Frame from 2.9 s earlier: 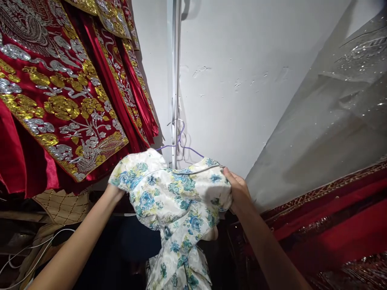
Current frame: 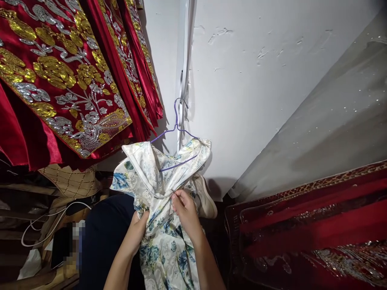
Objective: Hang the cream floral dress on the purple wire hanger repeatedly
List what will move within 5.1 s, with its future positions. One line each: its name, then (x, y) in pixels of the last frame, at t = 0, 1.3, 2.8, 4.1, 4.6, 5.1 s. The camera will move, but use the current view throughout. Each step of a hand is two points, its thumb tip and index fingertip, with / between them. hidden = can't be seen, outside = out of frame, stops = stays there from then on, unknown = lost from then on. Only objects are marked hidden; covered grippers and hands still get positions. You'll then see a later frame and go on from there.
cream floral dress: (166, 213) (178, 203) (170, 198) (178, 233) (172, 238) (177, 231)
left hand: (150, 208)/(149, 204) (176, 214)/(177, 214) (127, 133)/(129, 131) (176, 241)/(175, 244) (171, 223)/(185, 220) (160, 216)/(157, 211)
right hand: (174, 194)/(175, 201) (170, 216)/(171, 222) (180, 173)/(180, 183) unknown

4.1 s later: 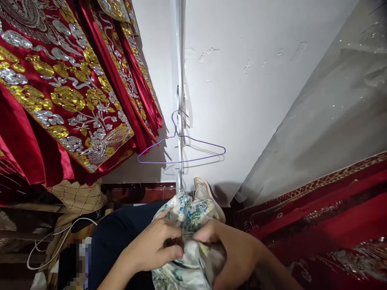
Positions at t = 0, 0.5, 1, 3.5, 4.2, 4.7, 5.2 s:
cream floral dress: (186, 242) (181, 248) (185, 240) (185, 201) (190, 201) (166, 235) (178, 200)
purple wire hanger: (180, 145) (180, 145) (180, 145) (180, 145) (156, 141) (143, 179) (197, 134)
left hand: (185, 251)/(184, 254) (178, 232)/(192, 228) (167, 226)/(164, 221) (139, 155)/(151, 158) (153, 149)/(155, 152) (174, 165)/(166, 183) (142, 171)/(160, 173)

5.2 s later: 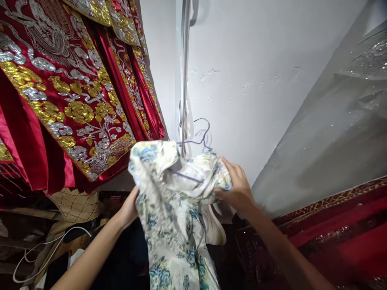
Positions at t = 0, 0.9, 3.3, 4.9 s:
cream floral dress: (175, 213) (171, 225) (166, 239) (167, 239)
purple wire hanger: (197, 147) (180, 155) stops
left hand: (142, 181)/(159, 184) (157, 239)/(155, 227) (72, 261)/(40, 279) unknown
right hand: (215, 185)/(219, 157) (173, 220)/(174, 236) (178, 237)/(179, 250) (178, 236)/(180, 251)

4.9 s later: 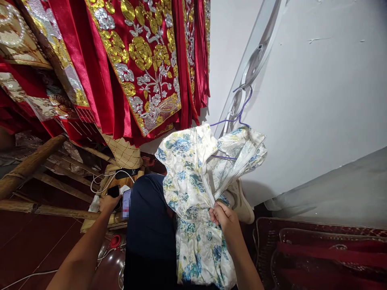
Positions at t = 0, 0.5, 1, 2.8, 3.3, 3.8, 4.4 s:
cream floral dress: (201, 203) (202, 203) (201, 202) (206, 204) (204, 202) (207, 203) (216, 201)
right hand: (213, 204)/(213, 216) (213, 204)/(212, 215) (213, 203)/(211, 215) (221, 206)/(221, 222) (218, 205)/(218, 221) (221, 206)/(221, 223) (215, 207)/(212, 221)

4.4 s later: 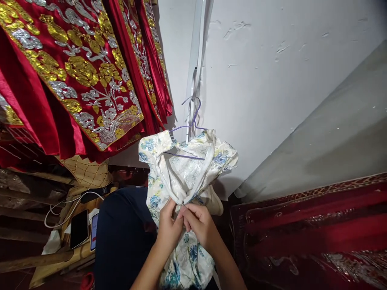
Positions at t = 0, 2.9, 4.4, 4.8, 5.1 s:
cream floral dress: (183, 201) (193, 226) (189, 210) (188, 212) (190, 208)
left hand: (185, 207)/(187, 202) (202, 263)/(208, 244) (144, 176)/(138, 176) (160, 140)/(161, 139) (164, 147)/(164, 149)
right hand: (181, 207)/(180, 221) (192, 156)/(190, 141) (229, 167)/(242, 177) (219, 175)/(229, 183) (227, 172)/(243, 179)

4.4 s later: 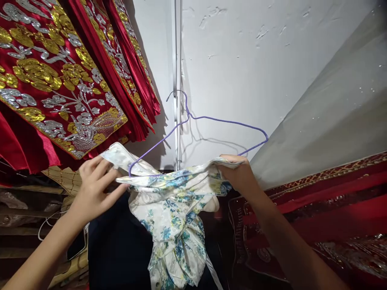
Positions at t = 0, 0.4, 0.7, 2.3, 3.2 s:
cream floral dress: (175, 213) (173, 216) (177, 211) (183, 206) (145, 240)
purple wire hanger: (193, 135) (193, 135) (193, 135) (188, 120) (109, 182)
left hand: (128, 182)/(122, 182) (139, 142)/(141, 141) (148, 149)/(149, 151) (153, 145)/(152, 124) (118, 189)/(108, 181)
right hand: (216, 163)/(229, 173) (205, 173)/(215, 181) (214, 169)/(230, 175) unknown

